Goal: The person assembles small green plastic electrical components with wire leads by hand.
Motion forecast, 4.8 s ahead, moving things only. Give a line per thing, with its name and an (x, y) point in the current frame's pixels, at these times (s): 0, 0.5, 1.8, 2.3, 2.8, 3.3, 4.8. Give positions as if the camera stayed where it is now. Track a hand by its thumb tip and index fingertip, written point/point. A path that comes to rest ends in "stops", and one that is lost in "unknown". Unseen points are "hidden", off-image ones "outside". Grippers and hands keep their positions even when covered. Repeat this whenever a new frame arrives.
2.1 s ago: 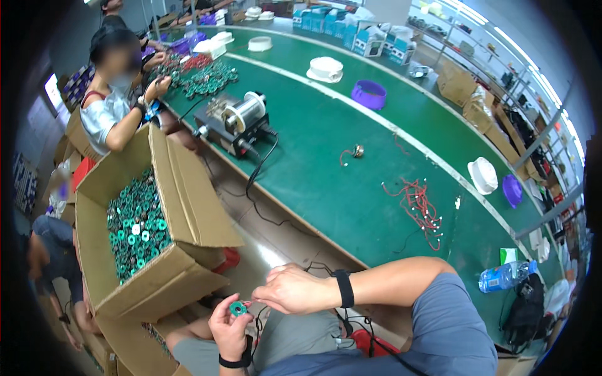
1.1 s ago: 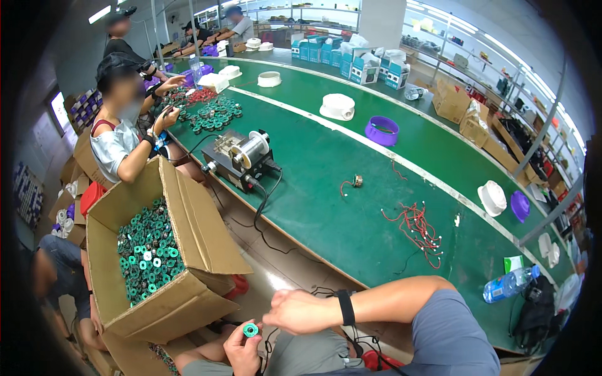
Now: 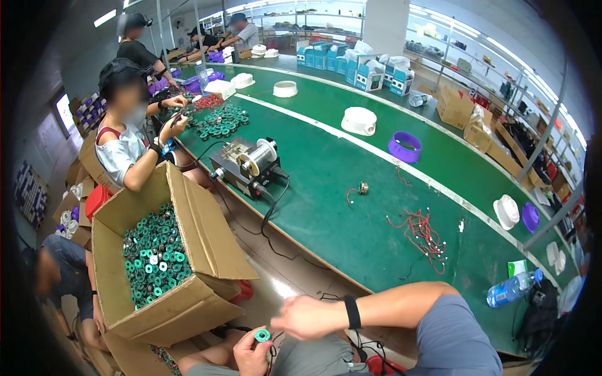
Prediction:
green ring-shaped electrical component: (262, 336) (261, 336) (261, 338) (258, 339) (258, 338) (258, 338) (243, 349)
thin red and black wire lead: (277, 336) (275, 334) (272, 335) (268, 336) hidden hidden (250, 345)
left hand: (267, 341)/(266, 331) (267, 343)/(266, 331) (266, 345)/(265, 333) (268, 344)/(263, 333) (266, 342)/(260, 332) (266, 343)/(260, 333) (249, 355)/(247, 344)
right hand: (288, 336)/(288, 332) (284, 330)/(286, 326) (281, 334)/(284, 332) (278, 339)/(280, 336) (276, 338)/(278, 335) (275, 338)/(278, 336) (258, 348)/(260, 348)

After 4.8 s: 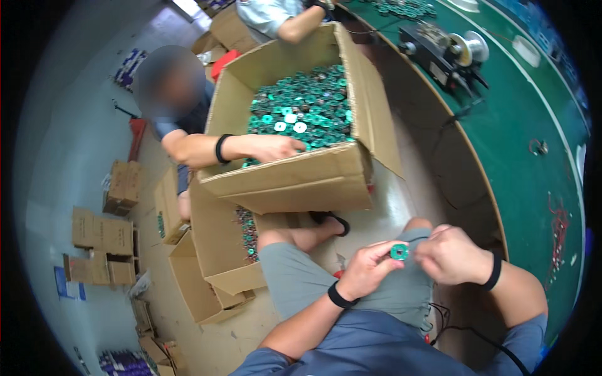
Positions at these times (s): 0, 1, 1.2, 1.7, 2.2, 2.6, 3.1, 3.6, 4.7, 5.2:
green ring-shaped electrical component: (399, 252) (396, 269) (398, 272) (391, 268) (391, 270) (388, 267) (403, 264) (407, 241) (416, 241) (415, 241)
thin red and black wire lead: (412, 251) (412, 263) (412, 266) (407, 264) (405, 265) (404, 265) (417, 260) (416, 241) (426, 236) (425, 236)
left hand: (398, 262)/(403, 246) (398, 282)/(405, 264) (398, 283)/(406, 267) (393, 279)/(399, 265) (393, 282)/(401, 265) (390, 279)/(398, 266) (402, 271)/(410, 259) (409, 249)/(413, 241) (417, 250)/(418, 239) (416, 251)/(417, 239)
right hand: (424, 259)/(426, 259) (422, 282)/(425, 282) (423, 280)/(423, 279) (417, 279)/(417, 278) (412, 283)/(414, 283) (412, 276)/(416, 277) (426, 265)/(425, 263) (431, 252)/(433, 250) (437, 244)/(440, 244) (436, 244)/(439, 244)

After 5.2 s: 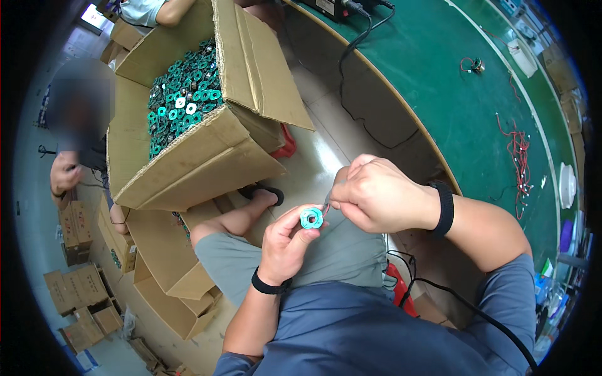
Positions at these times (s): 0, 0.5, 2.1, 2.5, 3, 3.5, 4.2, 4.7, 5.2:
green ring-shaped electrical component: (311, 218) (308, 217) (321, 217) (316, 212) (310, 231) (295, 217) (307, 226) (253, 234) (99, 190)
thin red and black wire lead: (325, 208) (323, 207) hidden (331, 200) (327, 228) (314, 215) (325, 223) (307, 198) (292, 212)
left hand: (318, 230)/(319, 212) (316, 228)/(314, 207) (326, 227)/(326, 209) (322, 222)/(322, 204) (311, 243)/(310, 216) (307, 228)/(306, 203) (316, 236)/(311, 218) (267, 244)/(254, 219) (104, 203)/(98, 170)
right hand: (343, 217)/(349, 215) (340, 215)/(347, 214) (350, 228)/(352, 228) (349, 208)/(354, 210) (331, 234)/(337, 236) (337, 219)/(336, 215) (331, 224)/(351, 238) (321, 207)/(324, 218) (310, 222)/(310, 221)

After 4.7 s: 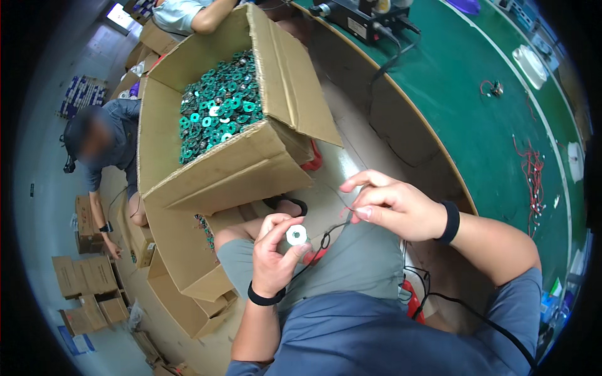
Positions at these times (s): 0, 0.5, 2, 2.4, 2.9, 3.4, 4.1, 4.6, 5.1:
green ring-shaped electrical component: (296, 235) (162, 181) hidden hidden hidden hidden hidden hidden hidden
thin red and black wire lead: (350, 207) (338, 218) (266, 351) (206, 375) (208, 345) (265, 336) hidden hidden hidden
green ring-shaped component with wire lead: (496, 88) (496, 88) (496, 88) (496, 88) (496, 88) (496, 88) (496, 88) (513, 101) hidden
left hand: (307, 245)/(299, 222) (166, 192)/(162, 163) (204, 375)/(189, 351) outside/(202, 370) (198, 344)/(200, 340) (211, 292)/(216, 286) (148, 276)/(162, 266) (155, 316)/(172, 304) (285, 168)/(315, 158)
right hand: (362, 215)/(362, 224) (352, 226)/(352, 226) (265, 350)/(270, 342) outside (209, 346)/(223, 347) (260, 343)/(277, 342) (561, 223)/(565, 213) (530, 133)/(548, 97) (559, 130)/(553, 125)

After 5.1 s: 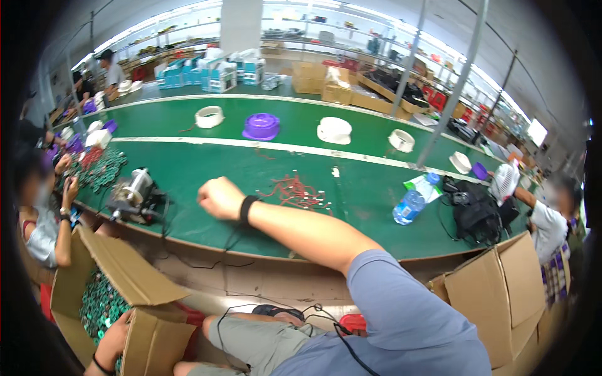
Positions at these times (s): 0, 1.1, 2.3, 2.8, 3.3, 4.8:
green ring-shaped component with wire lead: hidden hidden (207, 346) (205, 345) (201, 345) (192, 342)
left hand: (145, 342)/(150, 329) (186, 337)/(183, 324) (191, 346)/(180, 336) (187, 353)/(175, 342) (183, 355)/(169, 345) (184, 336)/(172, 327)
right hand: (205, 202)/(203, 203) (198, 330)/(182, 322) (188, 330)/(186, 329) (191, 343)/(187, 339) (185, 336)/(189, 337) (185, 322)/(185, 319)

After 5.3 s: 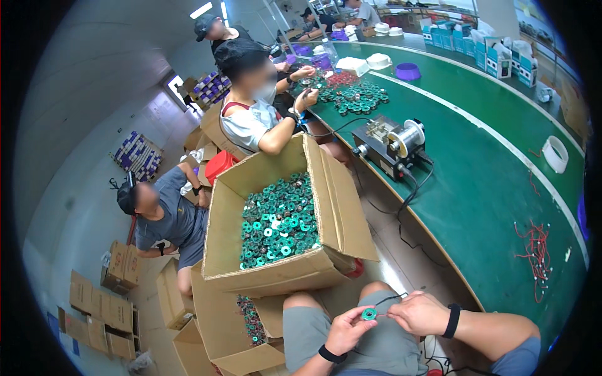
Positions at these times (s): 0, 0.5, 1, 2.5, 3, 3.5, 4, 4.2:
green ring-shaped component with wire lead: (369, 315) (364, 321) (363, 324) (354, 337) stops
left hand: (372, 322)/(373, 307) (368, 328)/(372, 313) (368, 330)/(371, 318) (360, 343)/(365, 331) stops
right hand: (390, 320)/(395, 318) (385, 329)/(387, 327) (385, 333)/(384, 331) (371, 345)/(374, 346) stops

